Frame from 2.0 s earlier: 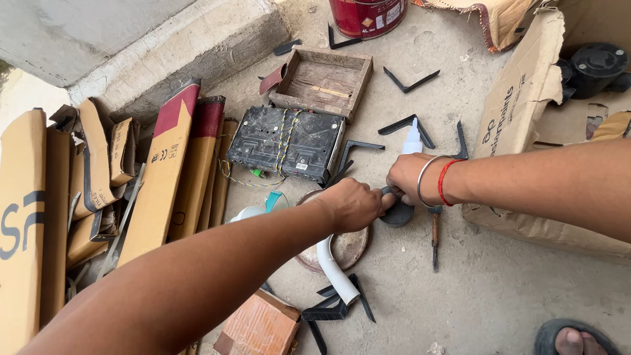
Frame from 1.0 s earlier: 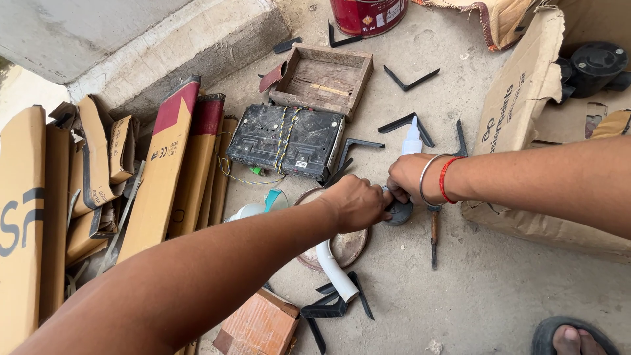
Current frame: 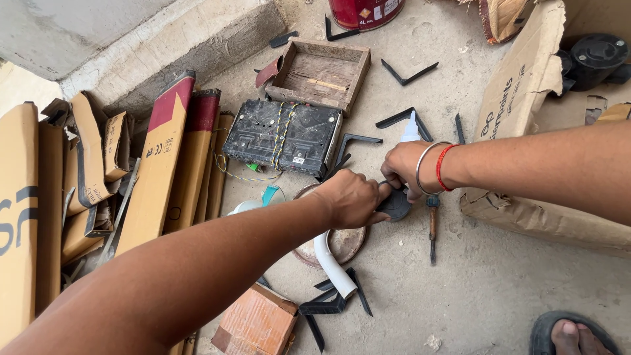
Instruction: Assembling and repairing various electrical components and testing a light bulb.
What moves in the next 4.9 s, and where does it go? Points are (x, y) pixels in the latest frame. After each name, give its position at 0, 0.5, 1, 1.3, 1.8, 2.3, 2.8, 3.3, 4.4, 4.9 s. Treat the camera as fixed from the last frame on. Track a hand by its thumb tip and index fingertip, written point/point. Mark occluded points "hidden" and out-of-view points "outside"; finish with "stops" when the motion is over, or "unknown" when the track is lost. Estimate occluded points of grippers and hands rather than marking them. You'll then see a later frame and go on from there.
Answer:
black round junction box: (394, 209) (395, 209) (395, 209) (396, 209) (383, 195) (383, 195) (383, 195) (383, 195) (361, 139) (390, 140)
black round junction box lid: (394, 203) (395, 205) (395, 205) (396, 204) (375, 180) (368, 169) (371, 161) (351, 144) (290, 119) (302, 120)
left hand: (390, 218)/(376, 194) (388, 205)/(372, 199) (378, 201)/(375, 195) (387, 205)/(377, 198) (364, 177)/(351, 180) (349, 162)/(351, 178) (357, 164)/(358, 162) (340, 146)/(340, 147) (276, 133)/(282, 129) (291, 132)/(291, 135)
right hand: (415, 199)/(403, 187) (416, 190)/(408, 195) (411, 196)/(408, 192) (415, 192)/(408, 193) (393, 173)/(388, 175) (387, 170)/(383, 165) (391, 164)/(390, 160) (393, 219)/(373, 164) (397, 159)/(368, 108) (391, 166)/(379, 98)

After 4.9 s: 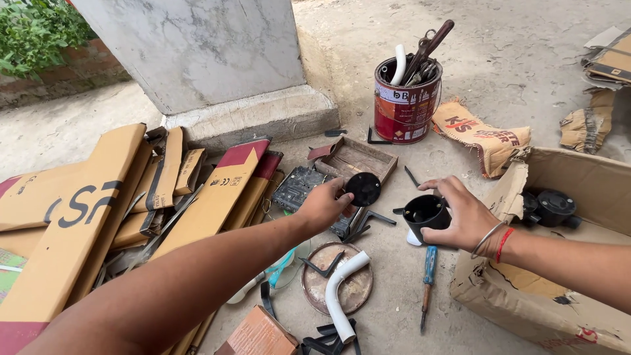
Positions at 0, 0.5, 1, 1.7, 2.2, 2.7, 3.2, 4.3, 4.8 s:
black round junction box: (426, 217) (396, 250) (402, 241) (409, 213) (407, 245) (407, 263) stops
black round junction box lid: (362, 189) (371, 190) (372, 195) (366, 205) (371, 210) (386, 238) (402, 248) (408, 261) (407, 263)
left hand: (352, 195)/(350, 198) (361, 195)/(357, 198) (361, 199)/(358, 199) (355, 209)/(350, 210) (360, 216)/(358, 216) (372, 239)/(377, 235) (389, 244)/(397, 242) (373, 239)/(381, 235) (374, 241)/(382, 237)
right hand: (423, 235)/(421, 189) (398, 269)/(394, 233) (411, 262)/(389, 225) (406, 235)/(409, 209) (409, 266)/(420, 246) (419, 244)/(404, 223) (414, 262)/(393, 240) (418, 282)/(403, 247) (418, 284)/(405, 249)

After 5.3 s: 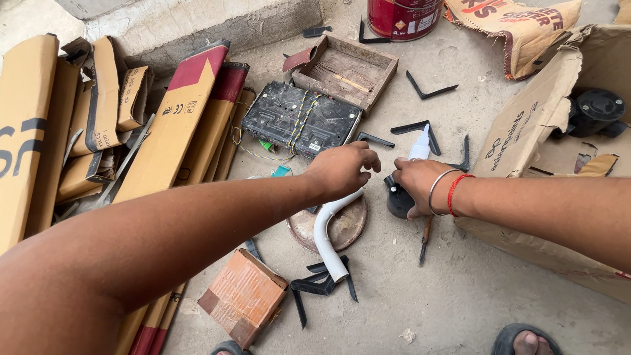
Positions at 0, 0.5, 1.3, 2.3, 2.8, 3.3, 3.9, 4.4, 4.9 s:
black round junction box: (399, 202) (401, 202) (410, 218) (401, 221) stops
black round junction box lid: (401, 198) (404, 197) (411, 213) (400, 215) stops
left hand: (366, 179)/(374, 171) (366, 215)/(369, 185) (408, 237)/(413, 196) (406, 241)/(409, 199) (403, 237)/(410, 194) (399, 237)/(402, 192) (395, 236)/(400, 191) (395, 235)/(399, 192) (399, 228)/(402, 192)
right hand: (412, 218)/(404, 183) (416, 220)/(402, 165) (439, 222)/(427, 202) (422, 216)/(414, 205) (408, 229)/(406, 217) (409, 225)/(410, 220) (408, 225)/(411, 216) (409, 225)/(408, 216) (401, 221)/(412, 216)

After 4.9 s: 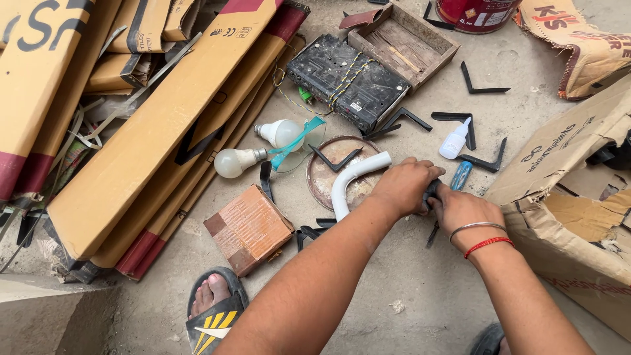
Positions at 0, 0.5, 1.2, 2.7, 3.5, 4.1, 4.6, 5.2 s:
black round junction box: (430, 195) (434, 192) (429, 199) (420, 197) (423, 197) (415, 191) stops
black round junction box lid: (431, 192) (435, 189) (430, 197) (421, 194) (424, 194) (416, 189) stops
left hand: (426, 206)/(439, 172) (424, 210)/(443, 171) (428, 210)/(449, 169) (426, 220)/(425, 144) (423, 221)/(432, 149) (423, 216)/(427, 143) (423, 216)/(427, 143) (418, 213)/(420, 140)
right hand: (431, 200)/(442, 199) (433, 196)/(443, 200) (439, 206)/(444, 199) (422, 181)/(432, 179) (428, 179)/(428, 171) (421, 176)/(428, 171) (426, 176)/(430, 174) (423, 176)/(426, 180)

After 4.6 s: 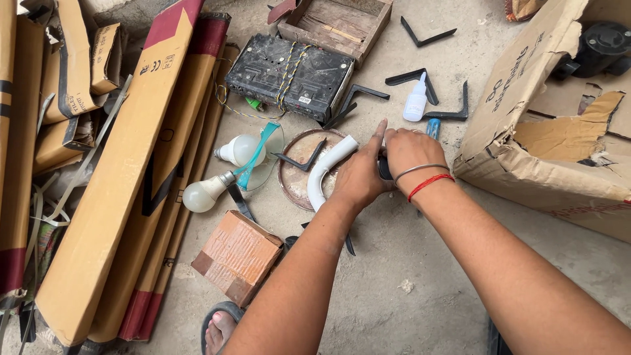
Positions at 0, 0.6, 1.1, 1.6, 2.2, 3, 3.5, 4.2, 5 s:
black round junction box: (385, 169) (382, 166) (388, 168) (388, 169) (400, 169) (398, 168) (386, 172) (396, 159) (400, 162)
black round junction box lid: (385, 167) (383, 165) (389, 167) (389, 168) (402, 166) (400, 165) (387, 171) (396, 158) (402, 160)
left hand: (401, 191)/(381, 117) (395, 190)/(373, 116) (403, 195)/(374, 117) (405, 195)/(375, 119) (405, 197)/(375, 119) (405, 195)/(375, 117) (405, 194)/(376, 120) (398, 185)/(394, 142) (397, 188)/(386, 149)
right hand: (394, 149)/(397, 145) (390, 150)/(395, 152) (402, 168)/(399, 149) (399, 171)/(392, 145) (399, 138)/(411, 134) (395, 146)/(409, 143) (397, 158)/(399, 152) (412, 165)/(408, 161) (417, 172)/(409, 164)

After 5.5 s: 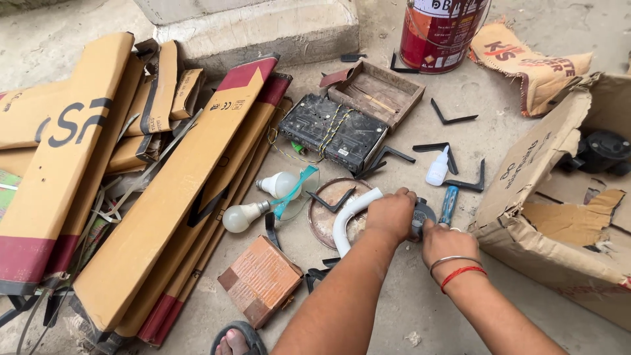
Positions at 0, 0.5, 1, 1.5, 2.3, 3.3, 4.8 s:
black round junction box: (422, 219) (424, 220) (425, 218) (427, 219) (420, 221) (422, 223) (414, 198)
black round junction box lid: (424, 217) (426, 218) (426, 216) (429, 217) (422, 218) (424, 220) (416, 195)
left hand: (413, 238)/(410, 204) (410, 231)/(410, 206) (414, 226)/(412, 205) (416, 229)/(415, 211) (416, 240)/(409, 208) (418, 244)/(411, 208) (421, 217)/(400, 188)
right hand: (432, 231)/(434, 234) (430, 229)/(429, 230) (432, 234)/(435, 235) (435, 238)/(439, 239) (431, 231)/(432, 228) (432, 240)/(437, 238) (475, 212)/(467, 211)

